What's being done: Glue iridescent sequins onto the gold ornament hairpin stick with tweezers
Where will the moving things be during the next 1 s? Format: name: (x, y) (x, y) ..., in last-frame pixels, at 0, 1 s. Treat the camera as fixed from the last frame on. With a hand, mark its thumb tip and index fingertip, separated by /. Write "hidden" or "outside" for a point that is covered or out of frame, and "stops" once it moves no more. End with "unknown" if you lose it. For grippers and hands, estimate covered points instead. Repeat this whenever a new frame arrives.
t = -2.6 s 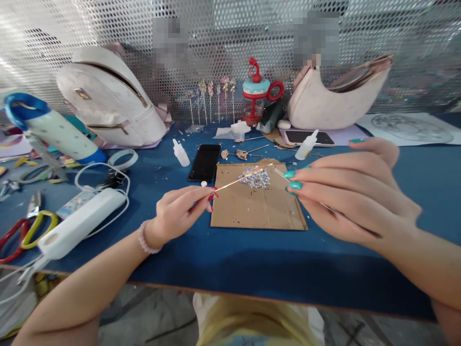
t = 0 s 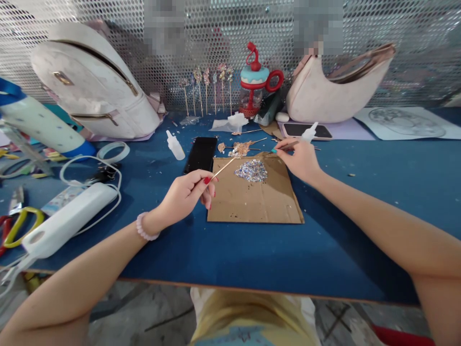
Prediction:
gold ornament hairpin stick: (232, 161) (235, 172)
left hand: (209, 179)/(215, 183) (217, 185)/(218, 192)

